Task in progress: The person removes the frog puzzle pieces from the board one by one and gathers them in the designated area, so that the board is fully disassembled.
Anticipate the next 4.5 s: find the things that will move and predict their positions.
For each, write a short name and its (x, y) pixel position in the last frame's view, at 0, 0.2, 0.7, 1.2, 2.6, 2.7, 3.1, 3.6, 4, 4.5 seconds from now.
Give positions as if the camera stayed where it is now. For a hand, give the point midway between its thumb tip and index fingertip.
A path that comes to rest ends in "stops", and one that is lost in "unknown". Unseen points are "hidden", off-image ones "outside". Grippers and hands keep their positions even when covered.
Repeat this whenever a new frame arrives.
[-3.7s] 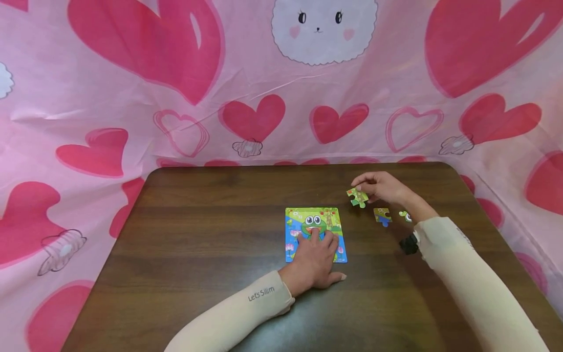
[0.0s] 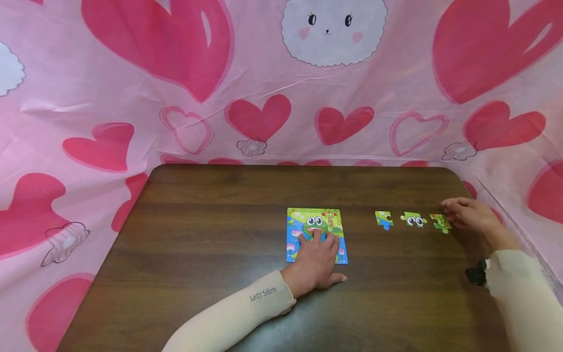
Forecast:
right hand: (445, 205) (436, 200) (390, 190) (346, 193) (295, 218) (294, 218) (294, 223) stops

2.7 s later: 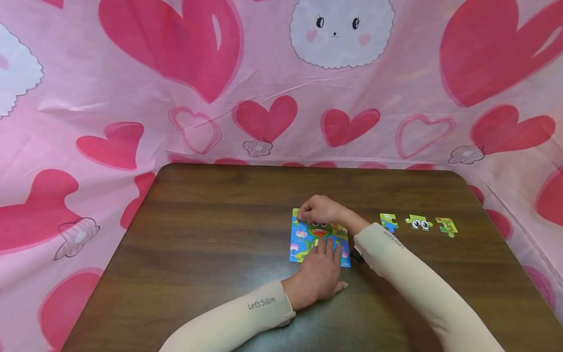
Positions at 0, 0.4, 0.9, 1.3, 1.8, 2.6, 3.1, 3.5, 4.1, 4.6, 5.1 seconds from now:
right hand: (299, 219) (299, 223) (299, 226) (298, 226) (299, 227) (301, 228) (301, 227) (299, 231) (299, 228) (293, 222) (290, 217)

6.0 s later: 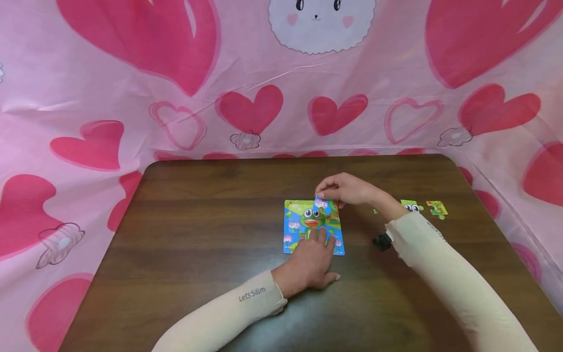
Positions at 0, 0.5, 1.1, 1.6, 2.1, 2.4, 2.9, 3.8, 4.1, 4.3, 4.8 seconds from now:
blue puzzle piece with pink lotus: (323, 204) (354, 209) (381, 228) (386, 231) (387, 229) (386, 230) (386, 230) hidden hidden hidden hidden
right hand: (319, 197) (350, 202) (376, 222) (380, 224) (382, 222) (381, 219) (365, 209) (311, 206) (309, 207) (307, 208) (306, 214)

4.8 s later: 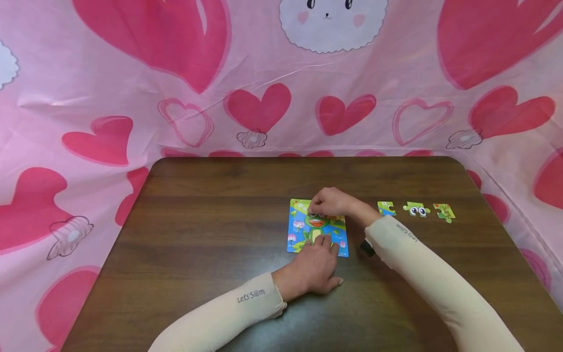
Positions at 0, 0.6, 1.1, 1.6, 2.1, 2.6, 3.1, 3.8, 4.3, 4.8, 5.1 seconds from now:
puzzle piece with frog mouth: (317, 225) (317, 225) (317, 225) (317, 224) (318, 224) (317, 224) (316, 222) (317, 222) (316, 223) (308, 223) (304, 222)
right hand: (311, 214) (314, 219) (313, 219) (313, 217) (314, 217) (312, 222) (314, 223) (317, 222) (309, 220) (297, 217) (295, 211)

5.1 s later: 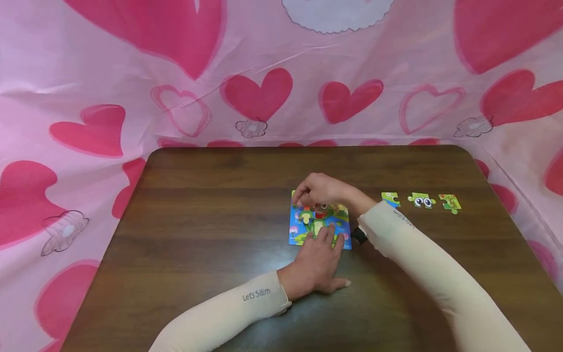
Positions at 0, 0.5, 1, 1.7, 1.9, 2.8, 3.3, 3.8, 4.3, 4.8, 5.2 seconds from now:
puzzle piece with frog mouth: (306, 215) (318, 208) (348, 200) (410, 201) (423, 205) (431, 226) (432, 227) (435, 227) (434, 221) stops
right hand: (297, 205) (308, 194) (338, 185) (400, 188) (412, 192) (420, 214) (421, 213) (424, 211) (413, 194) (375, 187) (355, 194)

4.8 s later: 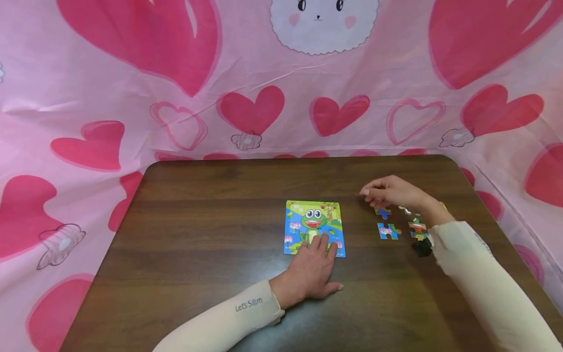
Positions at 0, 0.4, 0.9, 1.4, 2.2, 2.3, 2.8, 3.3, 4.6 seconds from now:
blue and green puzzle piece with lily pad: (333, 226) (333, 226) (333, 226) (333, 226) (333, 227) (333, 227) (332, 227) (333, 225) (368, 195)
right hand: (365, 195) (346, 202) (333, 216) (331, 220) (331, 224) (331, 224) (331, 226) (330, 222) (372, 187)

